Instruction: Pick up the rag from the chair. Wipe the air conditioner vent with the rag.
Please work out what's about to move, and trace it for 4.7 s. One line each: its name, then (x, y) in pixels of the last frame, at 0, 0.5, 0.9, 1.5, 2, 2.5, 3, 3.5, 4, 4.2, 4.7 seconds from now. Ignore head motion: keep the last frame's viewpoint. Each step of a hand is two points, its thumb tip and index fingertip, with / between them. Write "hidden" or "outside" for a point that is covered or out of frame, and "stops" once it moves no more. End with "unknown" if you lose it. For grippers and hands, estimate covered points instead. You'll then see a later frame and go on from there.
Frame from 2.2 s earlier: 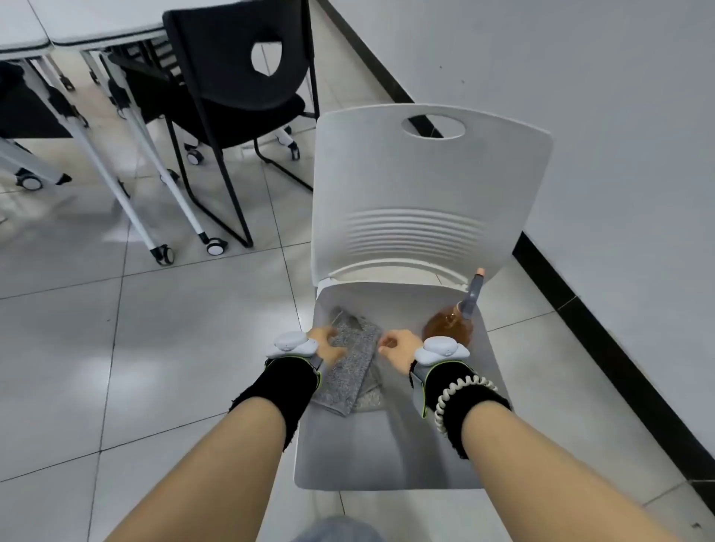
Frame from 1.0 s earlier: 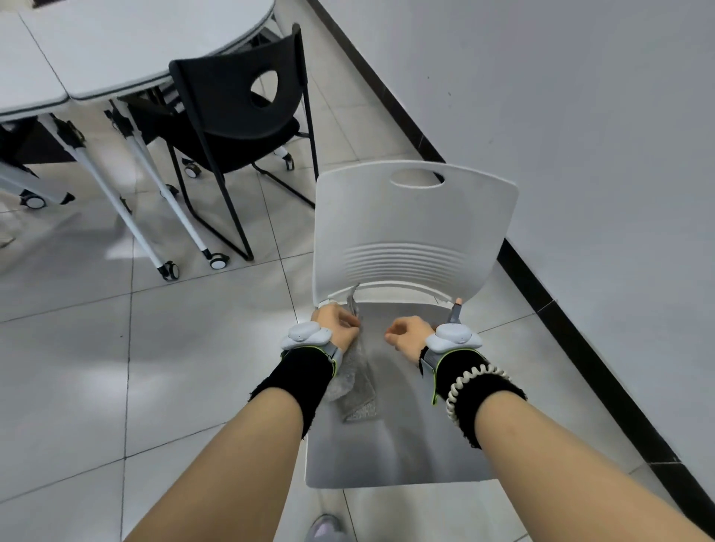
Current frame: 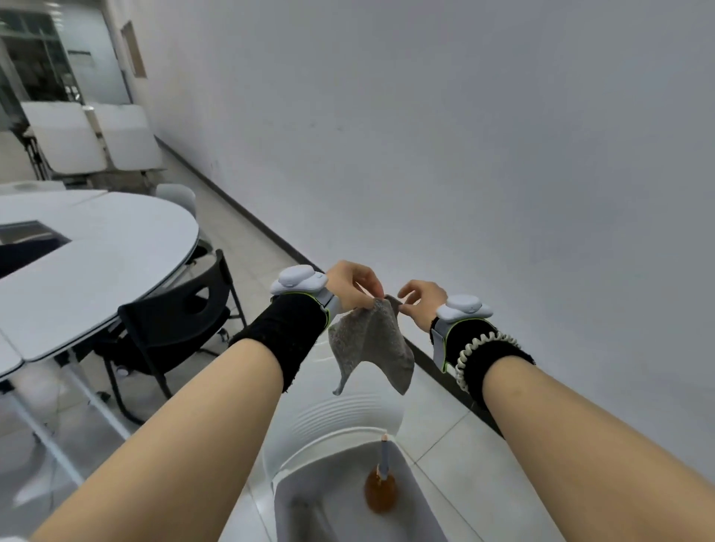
gray cleaning rag: (371, 340) (469, 318) outside hidden hidden hidden hidden hidden hidden hidden hidden
left hand: (368, 305)/(380, 300) (478, 285)/(497, 274) (705, 273)/(713, 264) unknown
right hand: (397, 306)/(398, 300) (549, 271)/(541, 269) outside unknown

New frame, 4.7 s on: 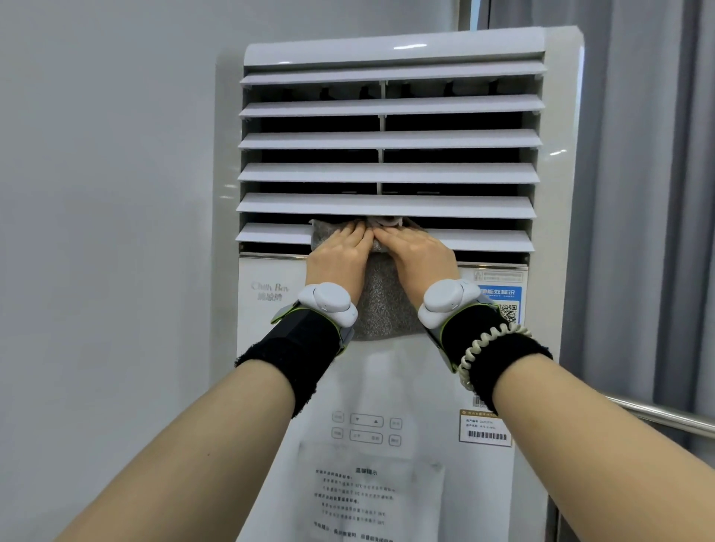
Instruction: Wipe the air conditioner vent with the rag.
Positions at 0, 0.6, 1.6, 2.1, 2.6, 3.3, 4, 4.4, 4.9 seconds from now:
gray cleaning rag: (381, 284) (453, 285) (472, 285) (426, 281) (335, 277) (273, 273) (260, 251) (290, 251) (280, 244)
left hand: (365, 269)/(374, 250) (431, 246)/(444, 224) (445, 241)/(461, 227) (393, 259)/(413, 248) (311, 258)/(327, 242) (253, 251)/(265, 236) (234, 210)/(249, 206) (264, 215)/(279, 202) (260, 214)/(267, 209)
right hand: (396, 247)/(380, 228) (472, 247)/(465, 230) (500, 241)/(485, 234) (449, 238)/(438, 238) (350, 238)/(340, 232) (294, 238)/(285, 237) (278, 204)/(265, 198) (310, 214)/(298, 207) (290, 200)/(290, 202)

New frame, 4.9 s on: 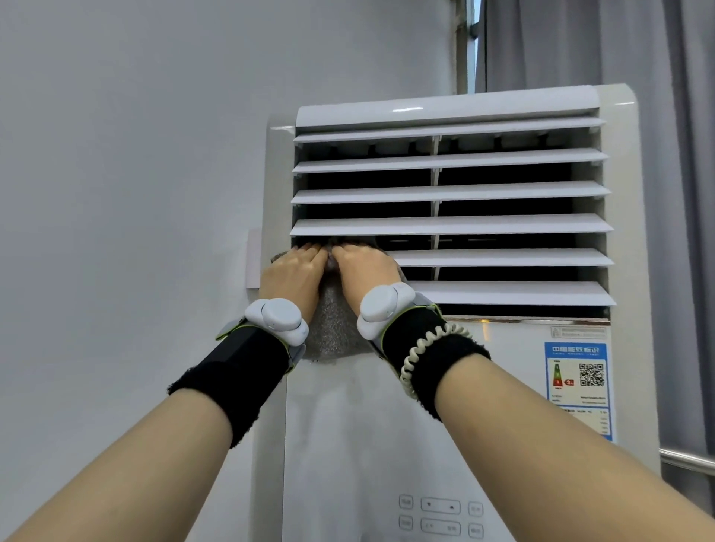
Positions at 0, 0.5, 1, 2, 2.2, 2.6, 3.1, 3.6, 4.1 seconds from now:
gray cleaning rag: (332, 302) (360, 303) (436, 306) (537, 305) (538, 305) (528, 303) (478, 302) (473, 275) (542, 249)
left hand: (312, 270)/(318, 265) (343, 265)/(351, 248) (409, 282)/(420, 264) (517, 301)/(528, 280) (514, 300)/(530, 277) (498, 259)/(514, 240) (447, 259)/(459, 249) (439, 229)/(451, 209) (497, 201)/(510, 197)
right hand: (344, 255)/(341, 256) (379, 259)/(364, 250) (455, 264)/(433, 246) (556, 280)/(548, 262) (561, 281)/(550, 261) (562, 259)/(541, 250) (504, 260)/(486, 259) (504, 226)/(504, 210) (590, 195)/(577, 183)

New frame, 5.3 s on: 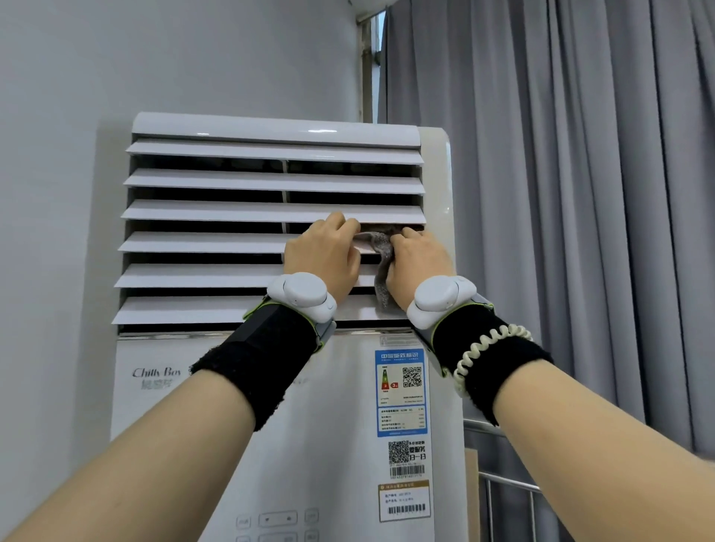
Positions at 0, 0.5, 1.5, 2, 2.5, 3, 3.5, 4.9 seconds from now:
gray cleaning rag: (382, 257) (290, 255) (256, 241) (139, 245) (146, 246) (144, 258) (141, 252) (149, 206)
left hand: (344, 242)/(348, 231) (261, 269)/(264, 239) (108, 259)/(88, 222) (102, 263)/(86, 221) (103, 252)/(87, 211) (110, 234)/(93, 194) stops
right hand: (392, 258)/(393, 251) (292, 261)/(306, 248) (232, 255)/(252, 240) (135, 251)/(145, 243) (154, 245)/(157, 245) (132, 241)/(148, 244) (127, 239)/(150, 247) (172, 198)/(167, 186)

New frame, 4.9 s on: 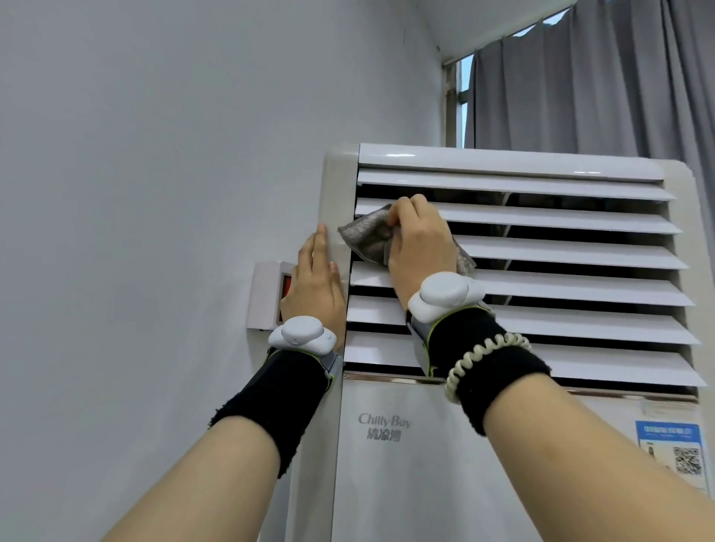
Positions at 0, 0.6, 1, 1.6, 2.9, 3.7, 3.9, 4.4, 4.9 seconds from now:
gray cleaning rag: (378, 237) (383, 239) (411, 251) (444, 259) (642, 269) (638, 246) (583, 250) (640, 243) (539, 241)
left hand: (330, 261)/(322, 221) (331, 261)/(323, 223) (331, 260)/(322, 222) (335, 251)/(322, 213) (483, 255)/(483, 207) (488, 252)/(490, 203) (490, 255)/(494, 205) (495, 252)/(496, 207) (428, 252)/(426, 204)
right hand: (407, 230)/(398, 217) (411, 247)/(392, 230) (424, 240)/(414, 233) (461, 251)/(445, 233) (663, 273)/(645, 259) (675, 228)/(651, 222) (612, 234)/(592, 217) (680, 237)/(652, 224) (566, 227)/(547, 215)

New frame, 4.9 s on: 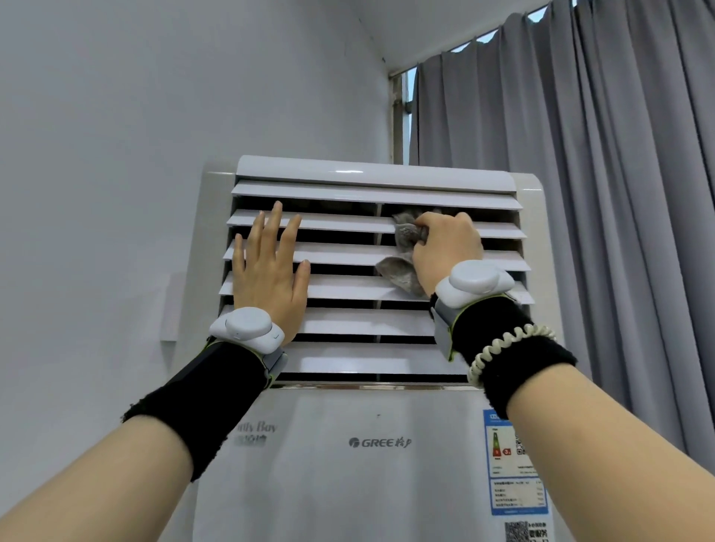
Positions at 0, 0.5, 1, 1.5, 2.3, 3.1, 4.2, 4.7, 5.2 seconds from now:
gray cleaning rag: (406, 248) (276, 248) (236, 244) (249, 244) (328, 251) (257, 213) (398, 216) (479, 218) (491, 228)
left hand: (298, 261)/(292, 215) (204, 264)/(188, 224) (204, 264)/(194, 224) (206, 267)/(201, 227) (213, 253)/(199, 212) (213, 256)/(207, 219) (318, 245)/(316, 199) (372, 258)/(372, 220) (376, 260)/(373, 222)
right hand: (425, 235)/(412, 224) (299, 230)/(291, 218) (254, 219)/(244, 207) (259, 226)/(255, 215) (344, 253)/(331, 222) (274, 204)/(269, 193) (428, 209)/(415, 193) (508, 215)/(492, 207) (512, 236)/(507, 204)

